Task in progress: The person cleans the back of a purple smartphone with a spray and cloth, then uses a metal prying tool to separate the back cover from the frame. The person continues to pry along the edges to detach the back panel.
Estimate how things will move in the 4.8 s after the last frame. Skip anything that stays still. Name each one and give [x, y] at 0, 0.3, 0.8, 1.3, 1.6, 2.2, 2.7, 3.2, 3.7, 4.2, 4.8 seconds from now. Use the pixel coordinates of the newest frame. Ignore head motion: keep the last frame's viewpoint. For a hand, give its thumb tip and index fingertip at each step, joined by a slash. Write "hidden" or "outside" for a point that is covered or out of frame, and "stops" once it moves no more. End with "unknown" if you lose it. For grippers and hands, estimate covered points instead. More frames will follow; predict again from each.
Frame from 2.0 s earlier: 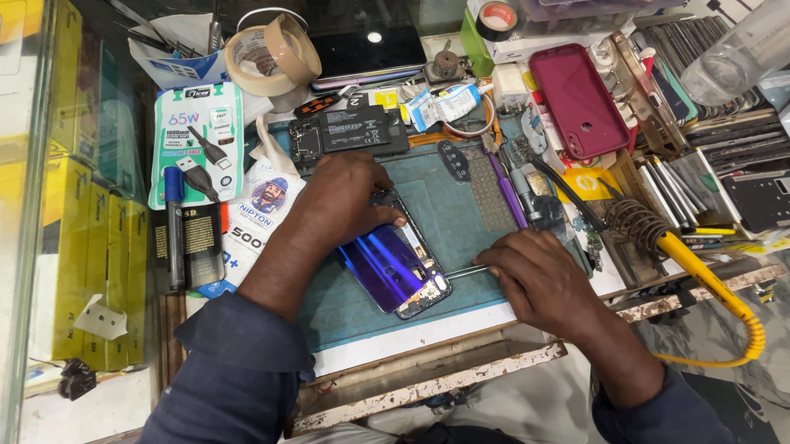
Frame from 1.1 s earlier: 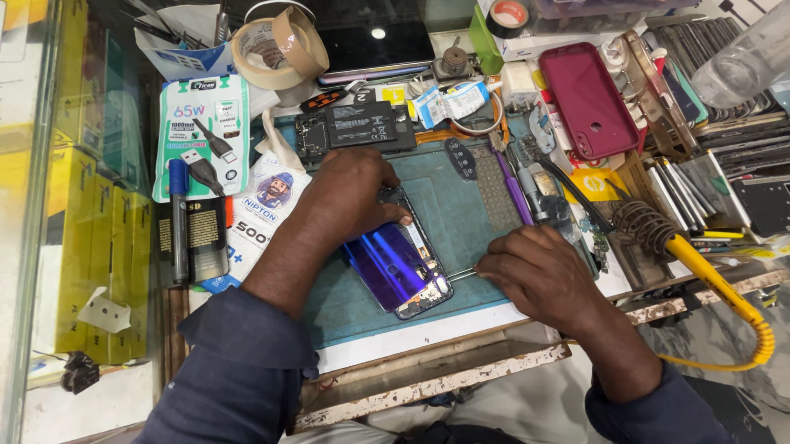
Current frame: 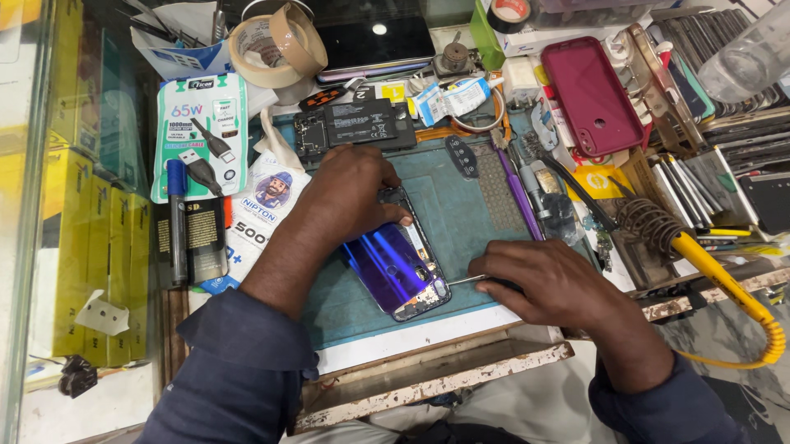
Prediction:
metal tweezers used as a prying tool: [485, 276] [474, 278] [473, 279] [469, 283] [465, 279] [461, 283] stops
left hand: [403, 225]/[391, 188] [403, 224]/[391, 189] [403, 225]/[392, 188] [404, 225]/[392, 191] [403, 225]/[391, 191] [403, 226]/[391, 192] [403, 226]/[395, 189] [395, 249]/[342, 175] [381, 257]/[394, 183] [420, 334]/[428, 195] [381, 340]/[435, 209]
right hand: [481, 291]/[481, 275] [484, 288]/[477, 275] [483, 286]/[475, 274] [479, 295]/[472, 280] [477, 288]/[468, 274] [478, 298]/[467, 282] [480, 294]/[461, 277] [472, 298]/[465, 285] [478, 293]/[461, 278] [480, 293]/[460, 279] [465, 293]/[465, 283]

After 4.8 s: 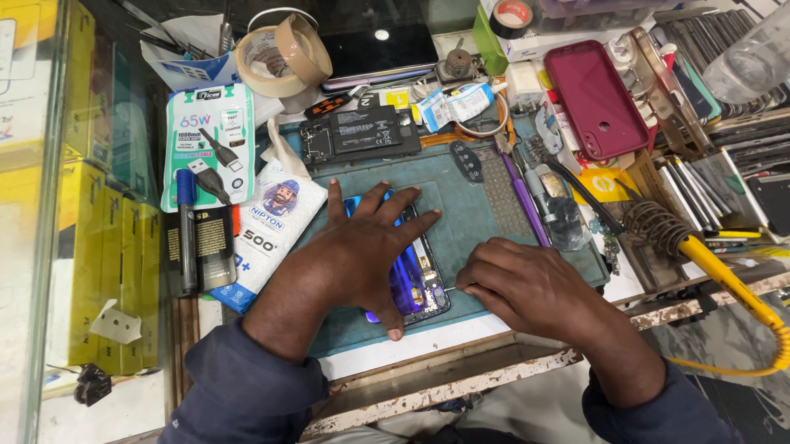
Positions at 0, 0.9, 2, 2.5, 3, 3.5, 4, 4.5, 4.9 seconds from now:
metal tweezers used as a prying tool: [463, 287] [479, 288] [472, 286] [470, 287] [460, 290] [468, 286] [462, 284] [477, 285] [459, 285]
left hand: [386, 343]/[439, 212] [404, 339]/[438, 210] stops

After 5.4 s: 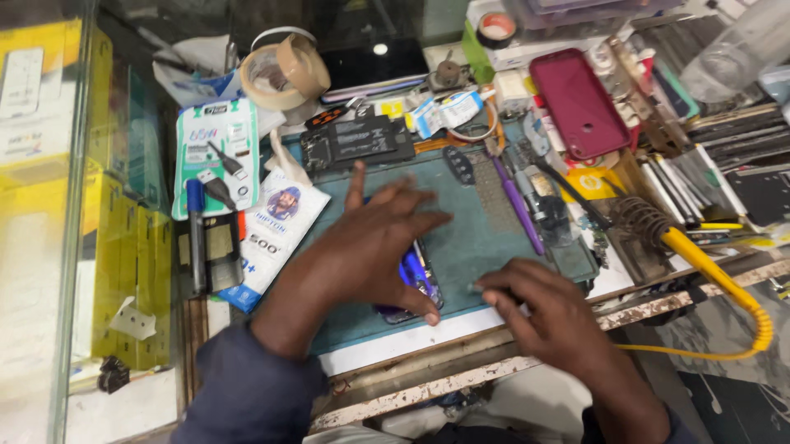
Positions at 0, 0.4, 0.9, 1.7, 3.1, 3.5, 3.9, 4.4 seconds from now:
metal tweezers used as a prying tool: [484, 289] [489, 416] outside [549, 348] [501, 342] [496, 338] [492, 342] [490, 332]
left hand: [430, 326]/[455, 215] [472, 426]/[462, 418] outside [287, 330]/[276, 321] [424, 334]/[434, 190] [427, 329]/[422, 191] stops
right hand: [489, 298]/[484, 286] [493, 413]/[502, 399] outside/[534, 442] [535, 332]/[530, 295] [470, 325]/[468, 301] [466, 323]/[469, 301] [464, 319]/[466, 303] [461, 312]/[463, 298]

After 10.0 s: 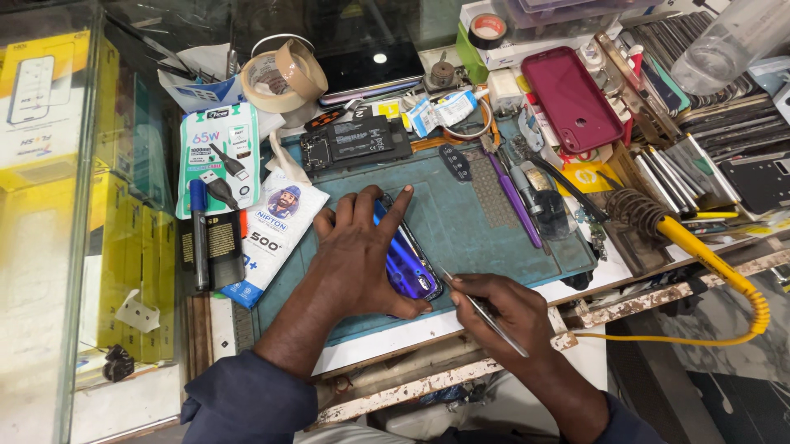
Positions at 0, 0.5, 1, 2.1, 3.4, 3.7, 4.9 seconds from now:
glossy purple-blue phone back cover: [400, 252] [395, 253] [387, 263] [397, 254] stops

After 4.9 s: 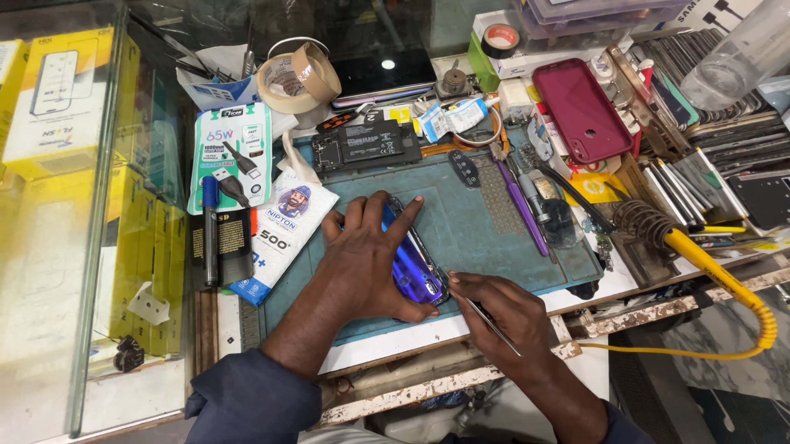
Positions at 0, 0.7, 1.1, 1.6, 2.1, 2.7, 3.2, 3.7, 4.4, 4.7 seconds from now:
metal tweezers used as a prying tool: [483, 316] [509, 315] [513, 319] [512, 304] [514, 308] [506, 314] [506, 305] [501, 313] [497, 323] [487, 326]
left hand: [421, 325]/[414, 204] [429, 334]/[414, 207] [431, 271]/[431, 262] [434, 279]/[434, 271] [381, 221]/[358, 205] [433, 323]/[412, 185] [420, 319]/[414, 186] [416, 325]/[414, 198] stops
right hand: [458, 297]/[458, 283] [474, 292]/[476, 278] [479, 296]/[478, 279] [470, 294]/[471, 276] [472, 295]/[470, 274] [469, 292]/[469, 272] [466, 288]/[470, 270] [460, 296]/[461, 278] [462, 302]/[463, 287] [455, 307]/[453, 290]

